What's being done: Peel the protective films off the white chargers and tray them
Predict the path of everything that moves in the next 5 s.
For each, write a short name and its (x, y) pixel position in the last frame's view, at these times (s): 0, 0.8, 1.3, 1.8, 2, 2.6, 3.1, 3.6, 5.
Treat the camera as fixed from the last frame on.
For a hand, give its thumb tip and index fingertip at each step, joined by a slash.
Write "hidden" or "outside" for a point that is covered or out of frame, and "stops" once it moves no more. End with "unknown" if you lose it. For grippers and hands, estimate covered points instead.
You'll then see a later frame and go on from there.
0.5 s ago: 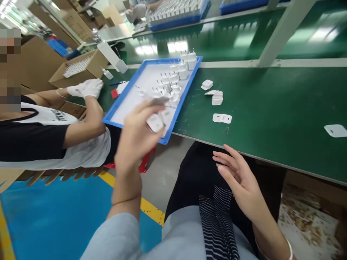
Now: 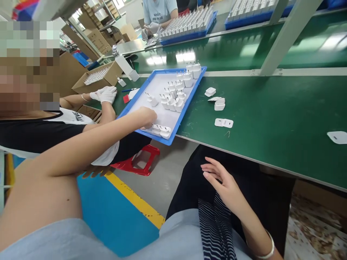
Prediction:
stack of white faceplate films: (171, 105) (182, 104) (223, 139) (227, 139) (228, 140) (233, 137) (271, 133) (239, 147) (211, 129)
right hand: (205, 171)/(204, 159) (214, 158)/(209, 156) (225, 136)/(223, 140) (234, 137)/(234, 142) (234, 138)/(233, 143) (234, 134)/(236, 137) (262, 128)/(259, 134) (239, 146)/(240, 149) (305, 123)/(301, 117)

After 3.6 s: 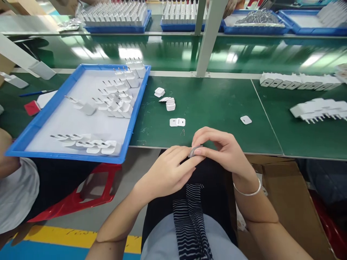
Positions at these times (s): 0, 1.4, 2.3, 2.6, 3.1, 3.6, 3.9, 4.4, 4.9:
pair of white chargers: (300, 111) (300, 111) (297, 105) (274, 112) (202, 149) (196, 167) (193, 173) (192, 166) (193, 168)
stack of white faceplate films: (194, 150) (168, 136) (172, 132) (177, 134) (193, 134) (195, 148) (194, 153) stops
left hand: (192, 167)/(205, 158) (179, 150)/(178, 145) (182, 146)/(178, 139) (190, 148)/(187, 137) (216, 158)/(209, 136) (205, 176)/(209, 160) (202, 184)/(205, 167) (198, 169)/(205, 156) (193, 166)/(202, 154)
right hand: (194, 151)/(195, 153) (230, 118)/(227, 113) (284, 109)/(304, 102) (257, 115)/(274, 109) (193, 159)/(214, 142) (205, 150)/(204, 150) (198, 149)/(195, 152) (202, 152)/(200, 149) (194, 154)/(201, 153)

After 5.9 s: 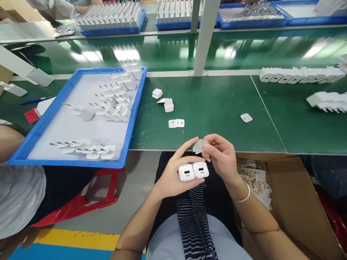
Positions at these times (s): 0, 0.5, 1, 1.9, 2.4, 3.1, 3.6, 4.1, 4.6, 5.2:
pair of white chargers: (194, 171) (189, 172) (178, 159) (187, 165) (186, 166) (187, 167) (188, 171) (189, 171) (190, 170) (188, 169)
stack of white faceplate films: (198, 147) (190, 149) (175, 145) (182, 148) (182, 150) (183, 151) (185, 155) (186, 155) (187, 154) (185, 152)
white printed faceplate film: hidden hidden (205, 148) (197, 157) (192, 161) (192, 163) stops
left hand: (204, 180)/(206, 163) (205, 188)/(208, 163) (190, 164)/(188, 149) (194, 166)/(195, 148) (190, 167)/(194, 152) (192, 168)/(196, 153) (192, 171)/(199, 158) (192, 171)/(199, 158) (194, 170)/(200, 157) (196, 171)/(198, 156)
right hand: (202, 145)/(203, 147) (194, 148)/(194, 152) (210, 146)/(208, 146) (200, 163)/(196, 150) (195, 166)/(192, 151) (194, 168)/(193, 156) (196, 172)/(199, 154) (196, 171)/(198, 155) stops

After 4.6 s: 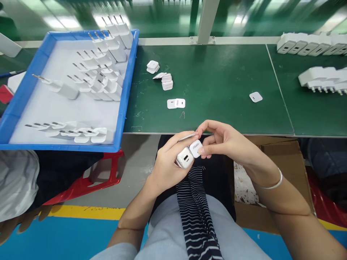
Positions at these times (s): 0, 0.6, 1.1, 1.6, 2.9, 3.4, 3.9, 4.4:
pair of white chargers: (190, 154) (187, 152) (188, 152) (186, 153) (197, 160) (204, 159) (204, 158) (202, 162)
stack of white faceplate films: (187, 136) (185, 135) (186, 135) (184, 135) (193, 139) (203, 136) (202, 135) (199, 137)
white printed faceplate film: (196, 149) (195, 148) (195, 148) (194, 150) (205, 158) (212, 156) (213, 155) (212, 161)
left hand: (194, 153)/(202, 139) (196, 155)/(199, 139) (198, 156)/(201, 140) (201, 160)/(202, 141) (201, 162)/(212, 152) (210, 163)/(218, 146) (217, 166)/(222, 146) (216, 172)/(220, 151)
right hand: (197, 157)/(201, 138) (196, 156)/(201, 139) (198, 156)/(203, 141) (196, 158)/(204, 141) (198, 137)/(193, 143) (204, 130)/(207, 132) stops

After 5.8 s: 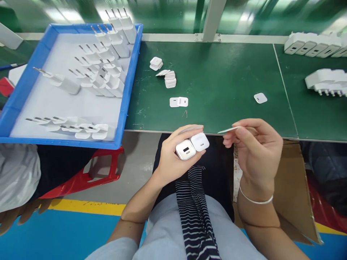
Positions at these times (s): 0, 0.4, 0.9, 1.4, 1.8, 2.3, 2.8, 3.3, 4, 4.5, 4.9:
pair of white chargers: (192, 147) (193, 146) (196, 152) (197, 152) (198, 152) (198, 153) (198, 151) (190, 150) (191, 155) (192, 154) (197, 153)
stack of white faceplate films: (190, 130) (188, 132) (193, 136) (195, 138) (196, 137) (196, 137) (196, 137) (187, 135) (188, 139) (188, 139) (196, 138)
white printed faceplate film: (200, 142) (199, 139) (202, 143) (203, 143) (203, 143) (204, 144) (204, 143) (198, 146) (199, 148) (199, 148) (204, 146)
white printed faceplate film: (228, 130) (206, 149) (196, 158) (195, 157) (195, 157) (194, 157) (194, 156) (183, 154) (184, 160) (186, 159) (192, 158)
left hand: (206, 151)/(207, 133) (200, 146)/(202, 130) (203, 151)/(208, 135) (205, 152)/(211, 137) (206, 151)/(211, 137) (203, 151)/(211, 137) (202, 150)/(210, 137) (204, 154)/(202, 136) (202, 156)/(204, 140) (202, 156)/(205, 139) (205, 155)/(209, 140)
right hand: (234, 126)/(233, 129) (208, 152)/(212, 150) (200, 155)/(206, 165) (201, 154)/(208, 168) (200, 155)/(206, 166) (199, 155)/(211, 169) (197, 154)/(209, 167) (194, 163)/(201, 173) (188, 167)/(201, 177) (192, 163)/(203, 173) (190, 163)/(203, 170)

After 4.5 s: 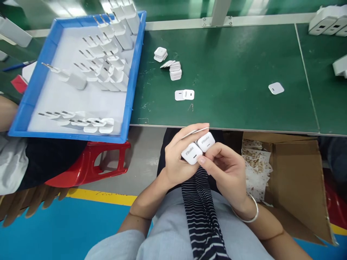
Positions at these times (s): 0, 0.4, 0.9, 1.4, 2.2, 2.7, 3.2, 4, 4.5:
pair of white chargers: (198, 148) (204, 147) (104, 136) (36, 125) (81, 107) (91, 103) stops
pair of white chargers: (340, 67) (340, 67) (340, 67) (340, 67) (340, 67) (340, 67) (340, 67) (287, 83) (202, 126)
stack of white faceplate films: (195, 132) (203, 132) (113, 104) (56, 88) hidden hidden (203, 146) (239, 117) (204, 112)
white printed faceplate film: (206, 142) (211, 140) (127, 122) (91, 117) hidden hidden hidden hidden hidden
white printed faceplate film: (191, 153) (198, 153) (115, 139) (45, 122) hidden hidden hidden hidden hidden
left hand: (209, 150)/(212, 132) (212, 149)/(218, 134) (131, 130)/(140, 107) (105, 133)/(102, 100) unknown
right hand: (198, 157)/(209, 168) (196, 157)/(210, 165) (191, 165)/(193, 169) (187, 157)/(193, 167) (197, 147)/(198, 154) (196, 145)/(198, 152) (281, 116)/(273, 123) (270, 90)/(301, 76) (205, 148)/(220, 121)

